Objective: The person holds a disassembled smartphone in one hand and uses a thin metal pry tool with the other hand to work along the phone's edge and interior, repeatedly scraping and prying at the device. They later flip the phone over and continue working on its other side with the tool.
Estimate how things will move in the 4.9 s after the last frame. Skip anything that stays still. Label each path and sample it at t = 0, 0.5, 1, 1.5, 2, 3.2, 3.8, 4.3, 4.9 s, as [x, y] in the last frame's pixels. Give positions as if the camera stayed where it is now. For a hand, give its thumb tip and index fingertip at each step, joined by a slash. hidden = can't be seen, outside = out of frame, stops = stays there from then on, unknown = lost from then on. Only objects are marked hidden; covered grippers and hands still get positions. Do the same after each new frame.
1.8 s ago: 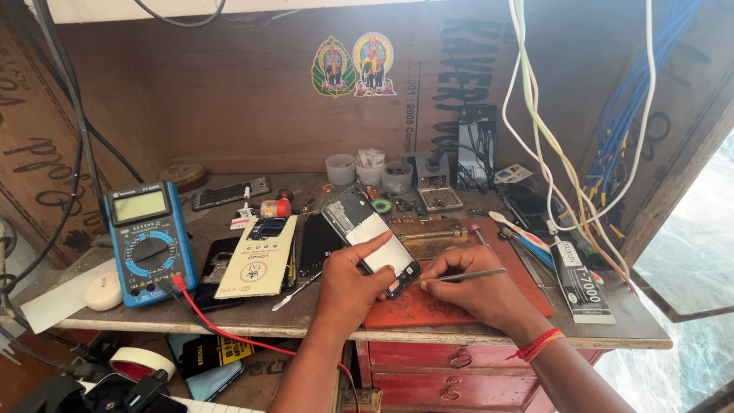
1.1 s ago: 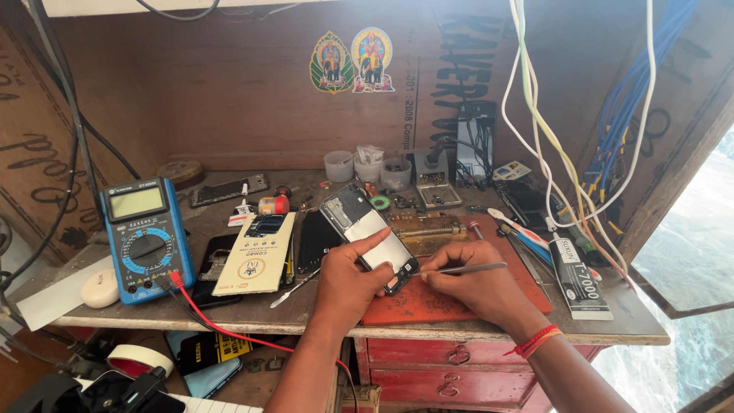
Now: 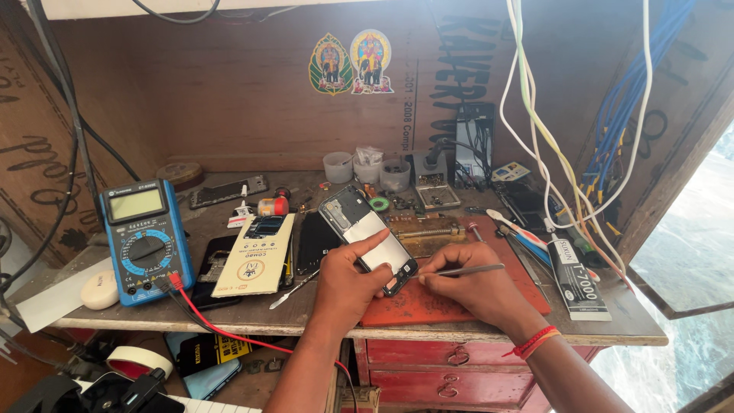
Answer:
right hand: [425, 280]/[428, 281] [425, 283]/[427, 285] [423, 285]/[425, 285] [423, 284]/[425, 284] [423, 286]/[424, 287] [423, 285]/[426, 285] [421, 291]/[419, 289] stops

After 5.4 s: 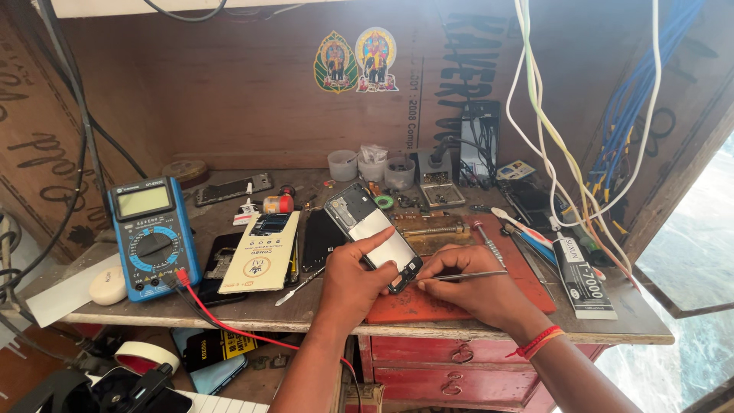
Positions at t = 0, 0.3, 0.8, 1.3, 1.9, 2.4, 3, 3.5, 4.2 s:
thin metal pry tool: [461, 275] [462, 275] [462, 276] [462, 275] [474, 254] [474, 257] [470, 252] stops
right hand: [423, 287]/[421, 284] [423, 286]/[422, 283] [423, 288]/[421, 285] [423, 287]/[421, 284] [439, 252]/[436, 253] [443, 257]/[446, 251] [441, 256]/[443, 257] stops

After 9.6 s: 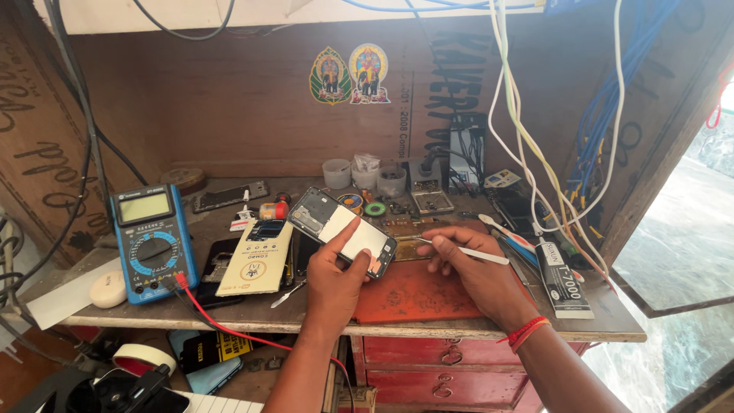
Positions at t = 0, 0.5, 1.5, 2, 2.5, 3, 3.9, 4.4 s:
disassembled smartphone: [343, 232] [343, 233] [359, 243] stops
thin metal pry tool: [462, 249] [460, 251] [493, 294] [489, 295] [481, 298] [472, 300] [459, 312] [455, 305]
left hand: [371, 253]/[360, 219] [371, 252]/[362, 217] [376, 267]/[379, 234] stops
right hand: [440, 242]/[426, 238] [436, 251]/[440, 246] [498, 305]/[484, 297] [497, 304]/[485, 302] [488, 308]/[478, 299] [481, 314]/[464, 299] [469, 326]/[453, 314] [464, 318]/[448, 306]

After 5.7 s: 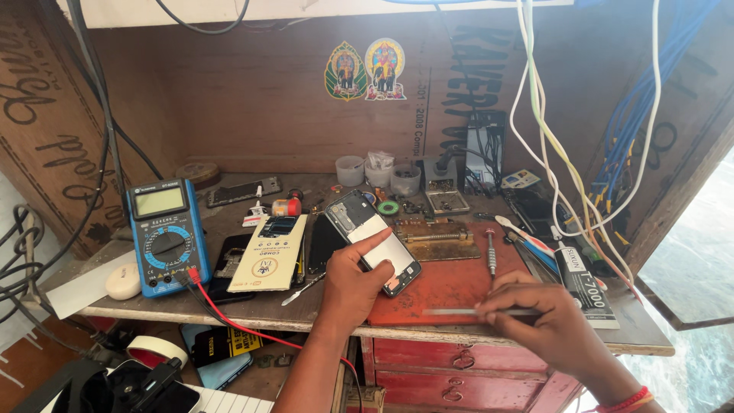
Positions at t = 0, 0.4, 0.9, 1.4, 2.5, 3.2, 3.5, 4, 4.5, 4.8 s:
disassembled smartphone: [373, 242] [372, 242] [371, 242] [370, 243] [375, 245] [384, 271] stops
thin metal pry tool: [479, 312] [491, 322] [499, 317] [506, 326] [478, 270] [478, 224] [464, 232] [458, 233] [461, 229] [465, 227]
left hand: [389, 265]/[391, 233] [390, 265]/[391, 231] [387, 265]/[389, 232] [386, 265]/[389, 233] [376, 263]/[322, 207] [376, 260]/[373, 228] [396, 259]/[379, 242] [398, 263]/[381, 240] [398, 261]/[382, 235] [402, 257]/[383, 231]
right hand: [496, 321]/[481, 313] [508, 331]/[497, 325] [518, 329]/[513, 323] [521, 340]/[522, 333] [481, 268]/[483, 275] [480, 221]/[471, 222] [453, 231]/[443, 229] [445, 232]/[440, 233] [443, 230]/[439, 229] [443, 224]/[435, 229]

